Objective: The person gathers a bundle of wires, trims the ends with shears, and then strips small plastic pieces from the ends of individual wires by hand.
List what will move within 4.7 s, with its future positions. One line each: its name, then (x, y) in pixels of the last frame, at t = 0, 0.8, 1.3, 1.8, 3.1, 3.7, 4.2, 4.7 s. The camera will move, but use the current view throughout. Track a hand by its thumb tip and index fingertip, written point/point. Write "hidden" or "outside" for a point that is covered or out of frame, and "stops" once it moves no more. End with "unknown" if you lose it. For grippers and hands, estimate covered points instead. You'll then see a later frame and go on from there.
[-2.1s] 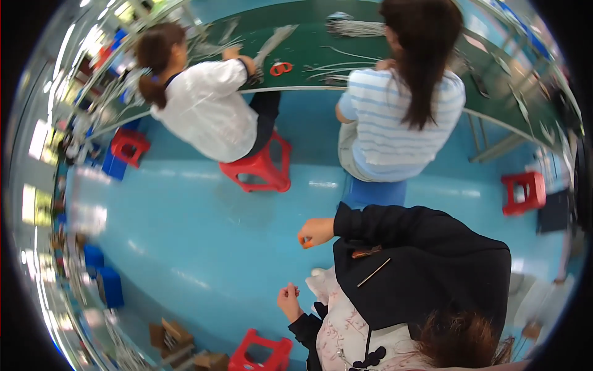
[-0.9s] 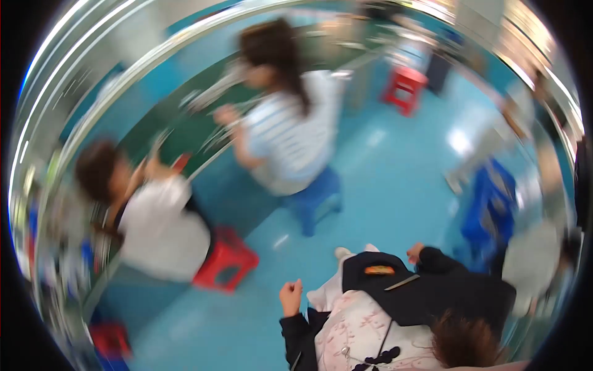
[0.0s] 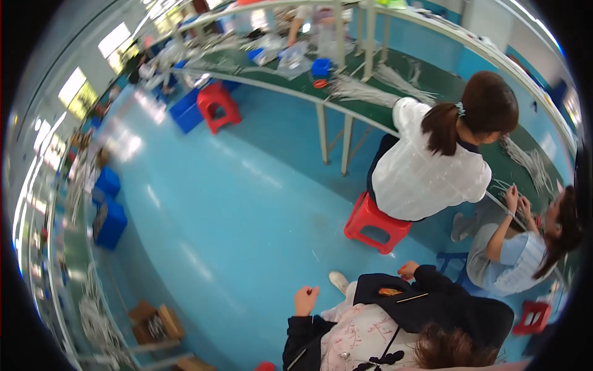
orange-handled scissors: hidden hidden hidden (187, 64) (187, 64) (185, 68) (178, 62) (160, 88)
left hand: (318, 287)/(314, 294) (244, 213)/(242, 219) (220, 185)/(219, 192) (188, 146)/(189, 150) (181, 79)/(182, 78) (184, 74)/(184, 73) (176, 68)/(177, 67) (164, 92)/(164, 90)
right hand: (397, 272)/(398, 275) (359, 267)/(361, 267) (296, 194)/(299, 196) (228, 122)/(230, 125) (211, 100)/(211, 103) (183, 123)/(184, 125) (179, 71)/(181, 72) (159, 94)/(161, 95)

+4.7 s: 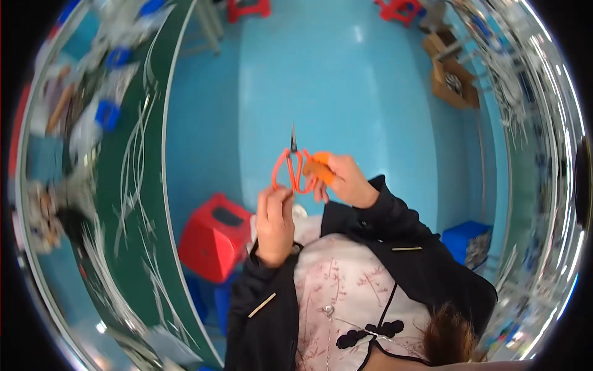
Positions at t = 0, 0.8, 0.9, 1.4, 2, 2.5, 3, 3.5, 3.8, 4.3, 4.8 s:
orange-handled scissors: (294, 165) (334, 1) outside outside outside outside outside outside outside outside outside
left hand: (288, 199)/(285, 193) (324, 21)/(323, 20) (327, 13)/(326, 13) outside outside outside outside outside outside outside outside
right hand: (310, 168)/(306, 178) (343, 10)/(338, 15) (345, 2)/(341, 7) outside outside outside outside outside outside outside outside

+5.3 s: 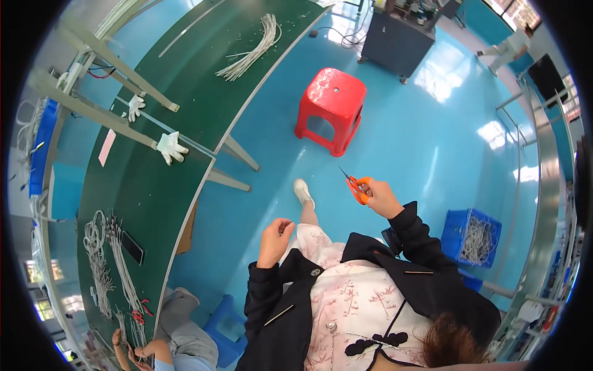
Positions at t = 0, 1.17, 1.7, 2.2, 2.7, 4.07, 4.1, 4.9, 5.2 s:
orange-handled scissors: (355, 186) (306, 22) (297, 20) stops
single gray-white wire: hidden (278, 59) (278, 59) (278, 59) (278, 59) (293, 41) stops
left hand: (292, 225)/(290, 224) (257, 121)/(258, 124) (329, 193)/(330, 195) (355, 165)/(356, 166) (363, 163)/(362, 166) (277, 30)/(272, 33) (277, 30)/(273, 33) (277, 36)/(274, 35) (275, 27)/(269, 29)
right hand: (361, 194)/(359, 184) (315, 26)/(317, 24) (385, 84)/(386, 86) (361, 51)/(363, 53) (353, 54)/(355, 56) (285, 35)/(285, 30) (285, 35)/(285, 30) (279, 32)/(273, 32) (280, 32)/(276, 33)

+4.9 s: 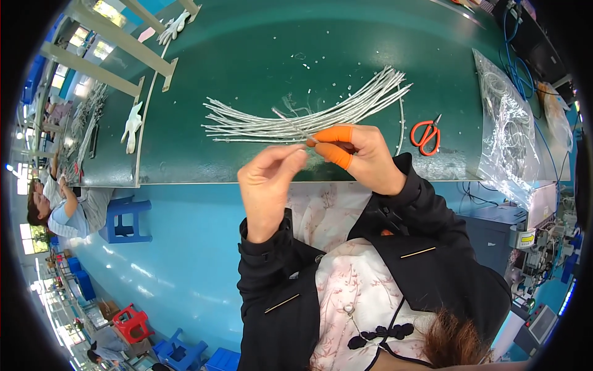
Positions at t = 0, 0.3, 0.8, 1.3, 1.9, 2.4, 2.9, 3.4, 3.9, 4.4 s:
single gray-white wire: (350, 165) (351, 166) (354, 168) (355, 176) (353, 176) (363, 157) (361, 152) (351, 167) (366, 165) (362, 152)
left hand: (300, 156)/(300, 147) (270, 162)/(252, 153) (312, 146)/(300, 139) (307, 140)/(303, 137) (301, 142)/(304, 142) (314, 145)/(312, 142) (315, 139)/(309, 136) (307, 142)/(302, 114) (314, 160)/(324, 141) (315, 145)/(314, 146)
right hand: (323, 150)/(314, 137) (323, 153)/(316, 144) (326, 154)/(319, 143) (333, 146)/(323, 154) (334, 144)/(325, 157) (342, 143)/(331, 148) (340, 139)/(331, 148) (333, 151)/(325, 162) (342, 156)/(335, 167) (338, 144)/(332, 150)

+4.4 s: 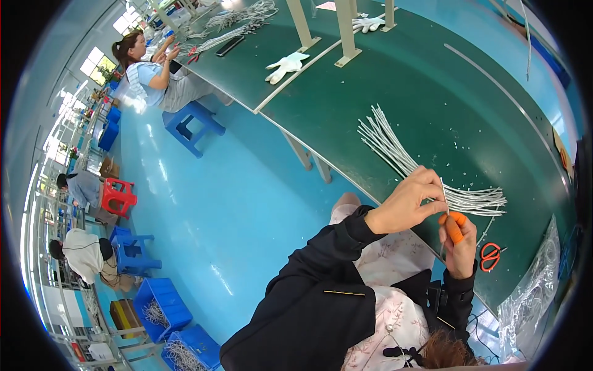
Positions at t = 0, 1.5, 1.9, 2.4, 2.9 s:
single gray-white wire: (448, 237) (443, 260) (447, 259) (452, 252) (450, 245)
left hand: (442, 209)/(440, 209) (432, 232)/(439, 221) (443, 225)/(443, 225) (447, 218)/(448, 215) (438, 213)/(441, 210)
right hand: (450, 219)/(442, 220) (438, 241)/(432, 241) (448, 234)/(443, 230) (457, 229)/(451, 224) (445, 228)/(440, 225)

